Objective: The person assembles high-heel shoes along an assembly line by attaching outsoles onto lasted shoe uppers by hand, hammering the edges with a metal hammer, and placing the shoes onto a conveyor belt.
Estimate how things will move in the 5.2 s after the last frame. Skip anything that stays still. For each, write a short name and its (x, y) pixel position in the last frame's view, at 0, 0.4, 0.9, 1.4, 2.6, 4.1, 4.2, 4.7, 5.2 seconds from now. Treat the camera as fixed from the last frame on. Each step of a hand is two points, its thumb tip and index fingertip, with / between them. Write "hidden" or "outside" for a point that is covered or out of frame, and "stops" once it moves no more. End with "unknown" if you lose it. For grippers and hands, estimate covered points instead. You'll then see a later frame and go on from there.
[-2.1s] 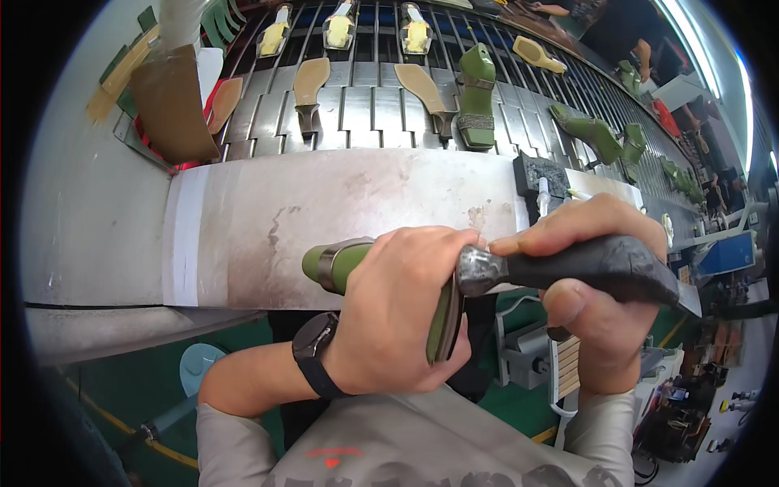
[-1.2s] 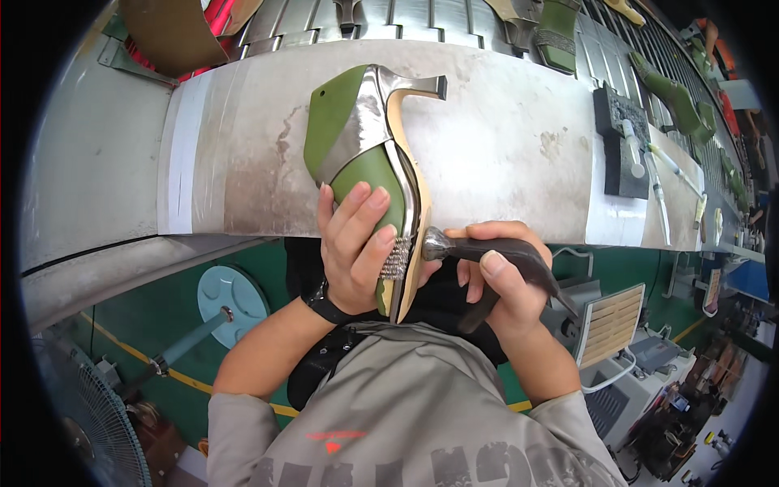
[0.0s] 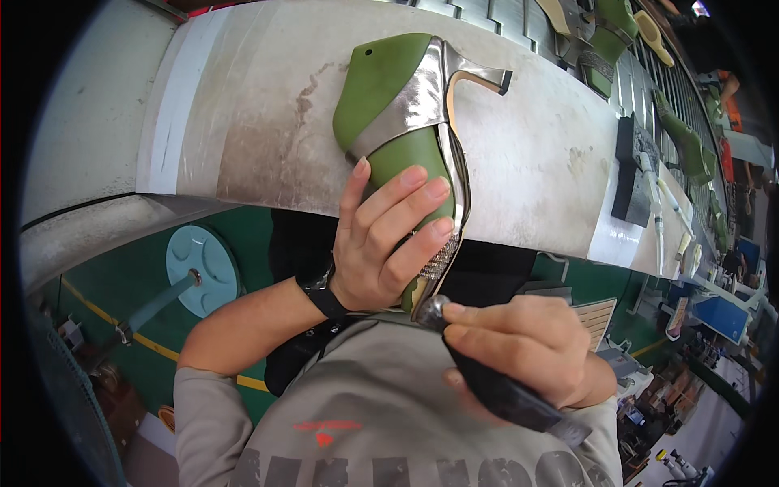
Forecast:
green lasted shoe with silver heel and tan sole: (404, 152) (403, 152) (395, 159) (405, 164) (397, 154) (436, 144) (436, 145) (451, 172) (476, 173)
metal shoe hammer: (502, 384) (552, 273) (567, 164) (540, 119) (569, 205) (563, 188) (554, 191) (578, 201) (578, 201)
glue syringe with green tip: (646, 178) (646, 178) (646, 178) (646, 178) (646, 178) (646, 178) (646, 178) (639, 166) (620, 259)
left hand: (434, 234)/(442, 224) (431, 235)/(436, 227) (439, 263)/(430, 247) (444, 272)/(450, 258) (438, 253)/(432, 229) (456, 238)/(448, 202) (450, 237)/(440, 201) (457, 251)/(450, 211) (505, 258)/(511, 236)
right hand: (457, 360)/(460, 329) (517, 284)/(518, 241) (520, 195)/(505, 165) (502, 147)/(496, 118) (533, 208)/(524, 179) (567, 182)/(582, 152) (565, 209)/(585, 185) (617, 167)/(632, 146) (587, 358)/(603, 244)

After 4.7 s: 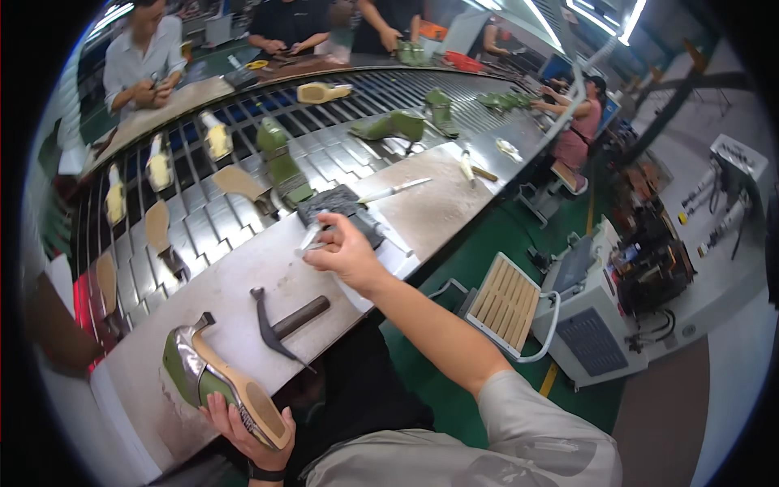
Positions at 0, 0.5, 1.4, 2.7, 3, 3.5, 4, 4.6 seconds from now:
green lasted shoe with silver heel and tan sole: (222, 380) (242, 362) (244, 360) (242, 357) (243, 358) (246, 361) (223, 361) (173, 376)
glue syringe with green tip: (313, 235) (282, 344) (260, 370) (283, 372) (363, 237) (358, 217) stops
left hand: (281, 406)/(230, 399) (309, 383)/(274, 379) (294, 384)/(281, 377) (301, 387)/(280, 380) (310, 385)/(269, 381) (303, 388)/(255, 382) (264, 428)/(218, 406) (190, 384)/(174, 364)
right hand: (308, 253)/(321, 214) (351, 403)/(302, 331) (324, 419)/(282, 363) (333, 421)/(291, 367) (391, 239)/(364, 228) (382, 228)/(376, 223) (255, 408)/(243, 340) (269, 336)/(261, 306)

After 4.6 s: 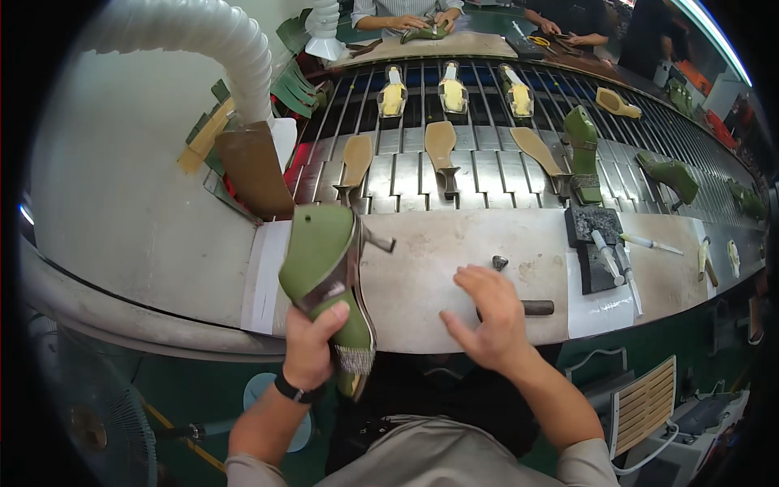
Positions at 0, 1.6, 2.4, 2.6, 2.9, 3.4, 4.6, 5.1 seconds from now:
green lasted shoe with silver heel and tan sole: (331, 286) (315, 155) stops
green lasted upper with glued bottom: (516, 93) (512, 91) (491, 107) (368, 266) (276, 234) (362, 233) (372, 248) (366, 248)
tan outsole with silver heel: (539, 155) (534, 85) (517, 106) (425, 266) (395, 269) (435, 265) (428, 257) (419, 245)
left hand: (342, 302)/(340, 276) (423, 267)/(428, 235) (407, 253)/(401, 203) (385, 275)/(365, 252) (301, 253)/(291, 227) (352, 211)/(380, 204) (356, 229)/(389, 217) (349, 227)/(382, 218)
right hand: (450, 308)/(461, 279) (541, 97)/(552, 100) (495, 134)/(529, 120) (408, 261)/(402, 263) (396, 250)/(375, 261) (429, 258)/(423, 268) (434, 247)/(455, 237) (382, 272)/(391, 295)

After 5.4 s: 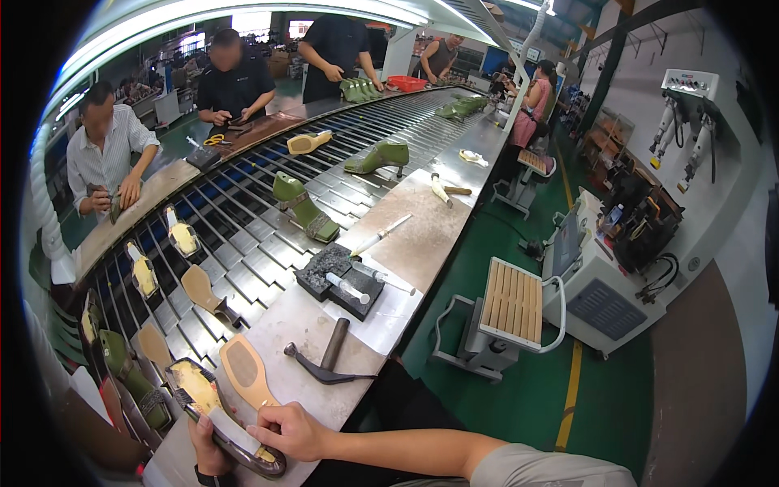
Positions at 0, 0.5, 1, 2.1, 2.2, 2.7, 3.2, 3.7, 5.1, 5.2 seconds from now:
green lasted upper with glued bottom: (222, 416) (221, 418) (224, 420) (222, 425) (222, 425) (220, 426) (221, 427) (229, 420) (209, 439) (210, 433)
left hand: (199, 413)/(212, 389) (198, 413)/(208, 388) (197, 415)/(208, 390) (199, 422)/(208, 396) (199, 421)/(208, 396) (198, 423)/(207, 394) (200, 422)/(209, 396) (210, 414)/(220, 393) (174, 427)/(195, 393) (174, 424)/(200, 388)
right hand: (251, 425)/(269, 431) (252, 420)/(271, 425) (253, 423)/(273, 428) (253, 427)/(269, 431) (253, 428)/(268, 431) (251, 427)/(266, 432) (254, 429)/(267, 432) (286, 428)/(281, 399) (292, 407)/(288, 397) (293, 406)/(288, 395)

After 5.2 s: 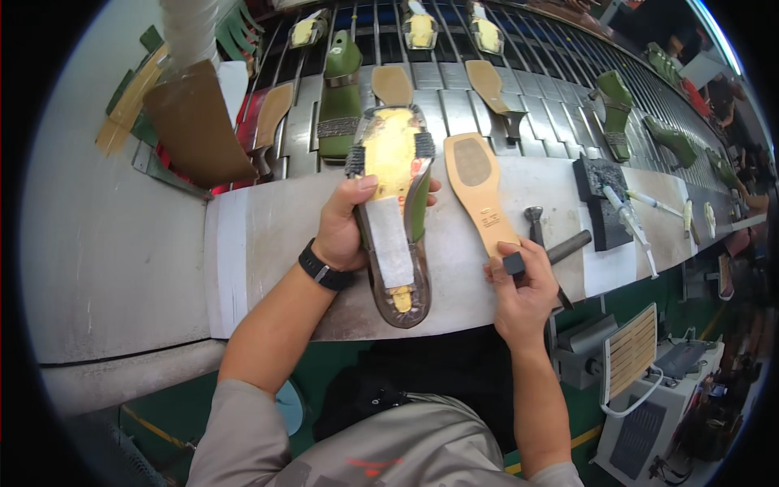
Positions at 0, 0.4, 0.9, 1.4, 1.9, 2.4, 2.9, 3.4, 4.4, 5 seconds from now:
green lasted upper with glued bottom: (393, 211) (378, 212) (389, 213) (405, 250) (407, 276) (406, 312) (422, 312) (466, 295) (467, 285) (429, 333)
tan outsole with silver heel: (482, 201) (477, 202) (490, 253) (523, 311) (470, 340) (454, 366) (462, 366) (492, 346) (527, 286) (444, 391)
left hand: (365, 170)/(423, 160) (344, 182)/(402, 170) (349, 174)/(410, 166) (370, 263)/(415, 129) (430, 290)/(460, 184) (455, 416)/(491, 249) (458, 350)/(493, 251) (471, 328)/(526, 235) (505, 268)/(524, 156) (409, 394)/(435, 338)
right hand: (495, 258)/(501, 244) (478, 263)/(491, 238) (490, 331)/(503, 306) (495, 332)/(486, 322) (466, 364)/(422, 338) (457, 381)/(427, 370) (455, 378)/(433, 379) (489, 363)/(457, 338) (536, 281)/(499, 272) (446, 395)/(450, 393)

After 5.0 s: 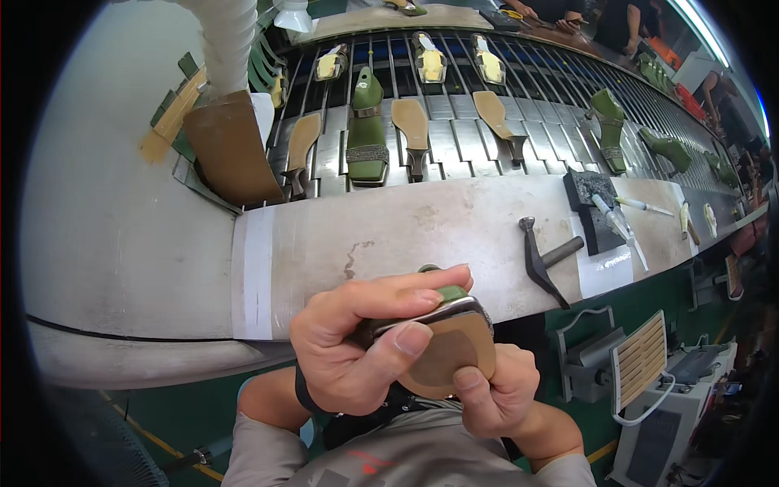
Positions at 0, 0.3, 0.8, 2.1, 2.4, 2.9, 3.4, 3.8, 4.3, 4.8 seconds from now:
green lasted upper with glued bottom: (432, 304) (419, 307) (414, 299) (456, 250) (427, 272) (430, 277) (419, 274) (418, 276) (419, 280) (448, 286)
tan outsole with silver heel: (446, 353) (425, 362) (382, 343) (431, 296) (435, 299) (451, 305) (437, 296) (434, 297) (430, 291) (474, 287)
left hand: (415, 336)/(435, 295) (409, 340)/(391, 312) (358, 275)/(359, 273) (423, 287)/(423, 270) (486, 233)/(487, 201) (452, 233)/(464, 215) (419, 194)/(459, 226) (422, 197)/(459, 229) (410, 189)/(433, 203) (461, 177)/(478, 198)
right hand: (449, 368)/(454, 372) (423, 375)/(439, 383) (405, 361)/(427, 366) (465, 296)/(470, 285) (526, 267)/(517, 252) (458, 275)/(461, 242) (452, 274)/(446, 244) (457, 277)/(442, 243) (459, 236)/(463, 215) (467, 231)/(495, 229)

